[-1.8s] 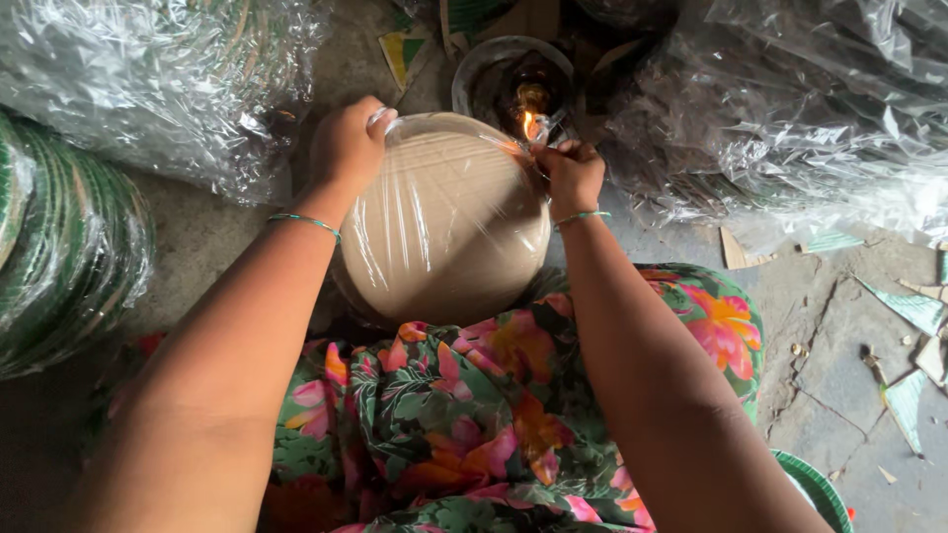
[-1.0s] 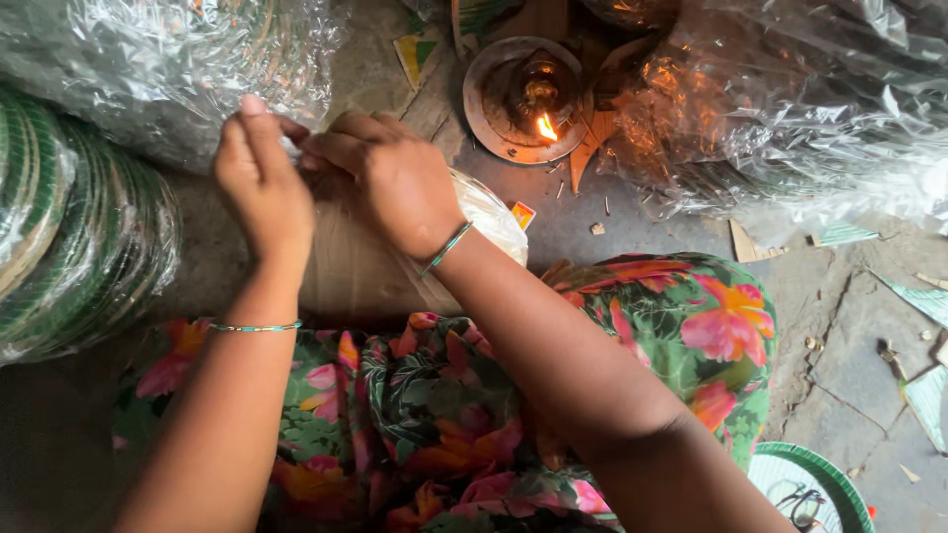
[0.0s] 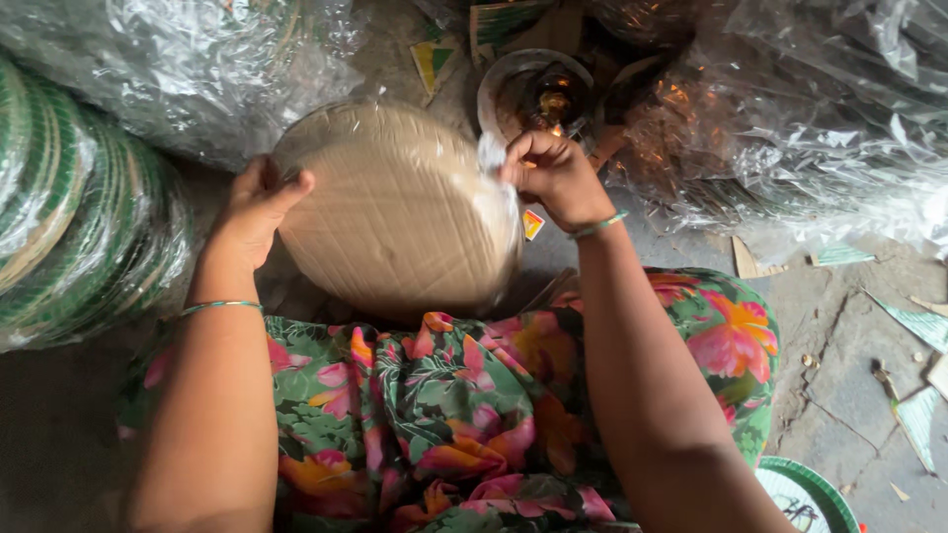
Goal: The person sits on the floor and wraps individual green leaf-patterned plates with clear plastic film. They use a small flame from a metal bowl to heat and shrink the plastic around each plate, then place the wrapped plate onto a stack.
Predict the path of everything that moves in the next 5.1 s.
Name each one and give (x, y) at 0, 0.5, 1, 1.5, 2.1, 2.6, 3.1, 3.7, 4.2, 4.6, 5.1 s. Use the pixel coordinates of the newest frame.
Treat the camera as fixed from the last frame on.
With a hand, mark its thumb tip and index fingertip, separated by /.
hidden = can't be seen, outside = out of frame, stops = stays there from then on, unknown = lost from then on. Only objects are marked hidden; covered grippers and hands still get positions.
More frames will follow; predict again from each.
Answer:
plastic-wrapped green leaf-patterned plates: (397, 207) (380, 181) (398, 191) outside (440, 212) (430, 207) (440, 246) (464, 218) (420, 197) outside outside
left hand: (328, 175)/(308, 156) (369, 259)/(350, 206) (327, 289)/(318, 286) unknown
right hand: (500, 167)/(506, 162) (484, 189)/(488, 177) (493, 268)/(499, 272) (597, 67)/(589, 77) (539, 142)/(536, 133) (529, 152)/(541, 139) (481, 162)/(473, 162) (551, 130)/(544, 139) (529, 174)/(531, 169) (529, 138)/(526, 133) (533, 161)/(528, 157)

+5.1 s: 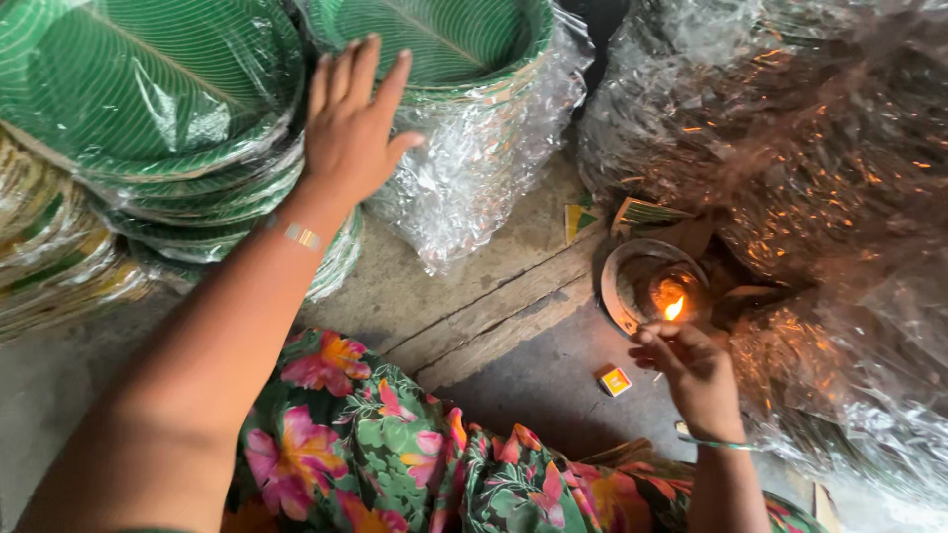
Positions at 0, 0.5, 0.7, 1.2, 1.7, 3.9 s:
plastic-wrapped green leaf-patterned plates: (430, 33) (430, 33) (430, 33) (378, 43) (403, 61) (531, 335)
left hand: (411, 143)/(399, 63) (440, 67)/(433, 19) (450, 142)/(453, 76) (520, 58)/(522, 60) (547, 91)/(553, 71) (510, 210)/(489, 168)
right hand: (649, 340)/(643, 334) (617, 346)/(613, 338) (606, 350)/(600, 343) (560, 371)/(561, 360) (544, 387)/(544, 368) (654, 357)/(678, 281)

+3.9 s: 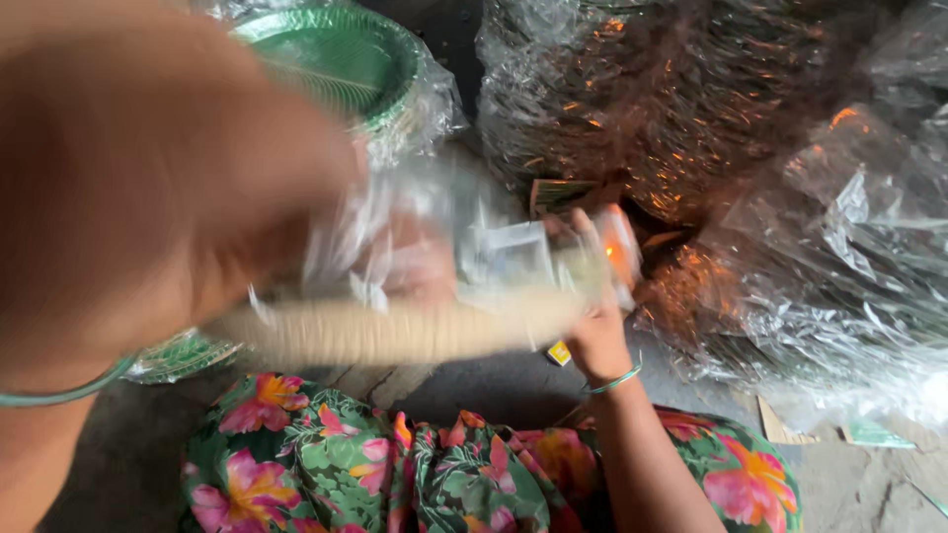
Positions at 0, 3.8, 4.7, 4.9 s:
plastic-wrapped green leaf-patterned plates: (407, 314) (435, 340) (454, 302) (456, 302)
right hand: (558, 312)/(571, 241) (489, 338)/(529, 313) (530, 439)/(560, 382) (505, 377)/(559, 361)

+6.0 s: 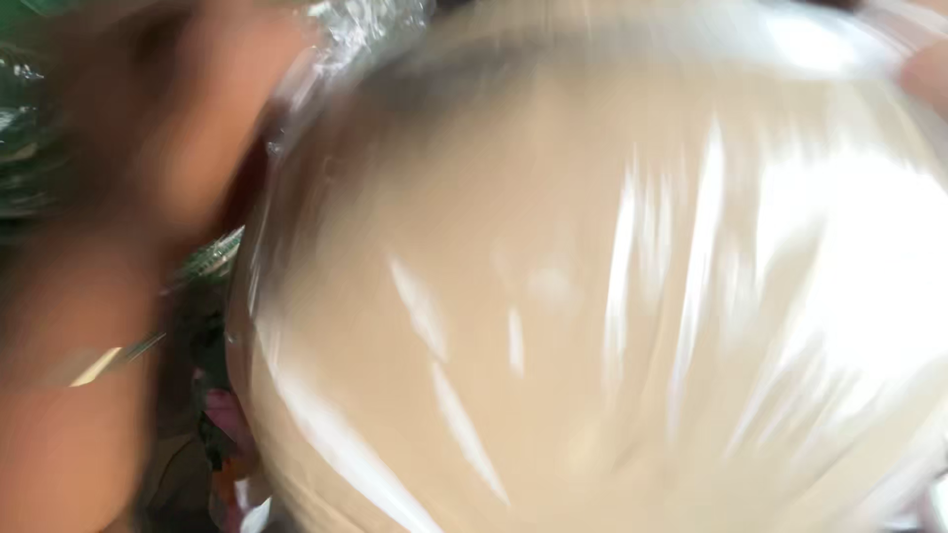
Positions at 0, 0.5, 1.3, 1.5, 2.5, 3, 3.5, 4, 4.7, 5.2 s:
plastic-wrapped green leaf-patterned plates: (592, 281) (461, 203) (491, 244) (480, 230) (508, 231) (461, 230) (448, 211) (455, 205) (592, 150) (482, 223)
left hand: (303, 101)/(300, 71) (386, 94)/(383, 84) (487, 133)/(480, 133) (455, 118)/(456, 113) (414, 210)/(403, 206) (402, 209)/(375, 196) (420, 229)/(384, 172) (388, 267)/(372, 235) (368, 43)/(373, 40) (394, 123)/(386, 136)
right hand: (756, 98)/(732, 82) (595, 172)/(596, 182) (594, 187)/(610, 188) (568, 197)/(572, 184) (628, 162)/(619, 165) (582, 187)/(581, 191) (568, 196)/(566, 170) (536, 277)/(550, 279) (667, 117)/(654, 115) (585, 167)/(583, 174)

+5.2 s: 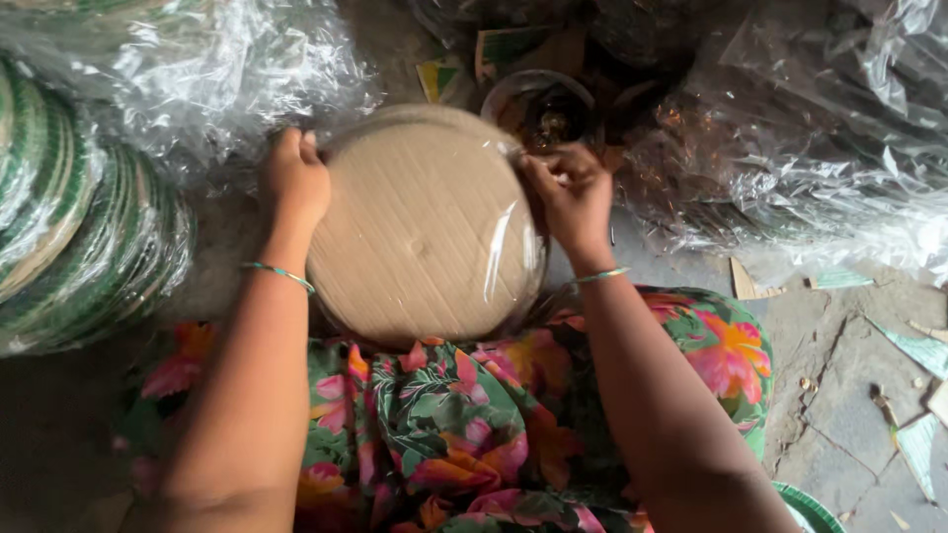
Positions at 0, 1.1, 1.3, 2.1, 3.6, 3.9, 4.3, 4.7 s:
plastic-wrapped green leaf-patterned plates: (424, 225) (438, 256) (428, 253) (411, 195) outside outside outside hidden
plastic-wrapped green leaf-patterned plates: hidden hidden hidden hidden hidden outside (397, 203) (415, 204)
left hand: (313, 118)/(308, 134) (444, 170)/(439, 166) (431, 137)/(421, 138) (340, 172)/(318, 130) unknown
right hand: (530, 153)/(529, 159) (478, 197)/(472, 181) (470, 183)/(474, 180) (538, 188)/(549, 177) (499, 206)/(495, 200) (520, 181)/(540, 102) (577, 145)/(568, 156) (502, 249)/(524, 230)

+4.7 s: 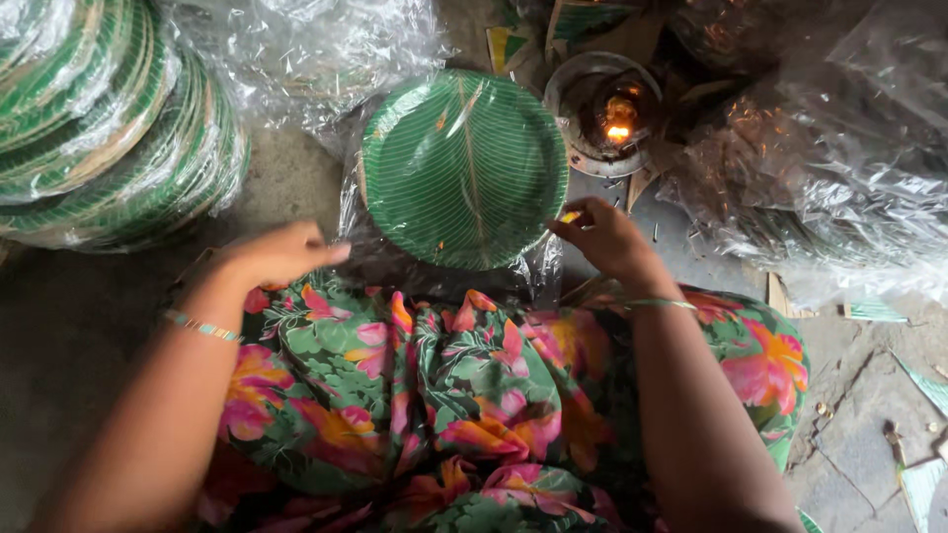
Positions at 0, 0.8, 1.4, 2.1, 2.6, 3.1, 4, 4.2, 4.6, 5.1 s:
plastic-wrapped green leaf-patterned plates: (464, 169) (452, 149) outside (489, 203) (503, 215) (477, 222) (492, 201) (483, 203) (451, 202) (441, 167)
left hand: (350, 244)/(317, 233) (381, 180)/(389, 189) outside (456, 76)/(447, 71) (482, 93)/(476, 92) (419, 107)/(417, 106) (424, 204)/(396, 177) (416, 195)/(386, 175) (377, 169)/(362, 128) (423, 263)/(410, 207)
right hand: (545, 228)/(568, 213) (551, 207)/(542, 211) (604, 64)/(584, 76) (588, 146)/(582, 152) (614, 155)/(629, 156) (496, 162)/(502, 162) (617, 142)/(609, 148) (606, 144)/(599, 149) (548, 178)/(558, 172) (614, 138)/(570, 158)

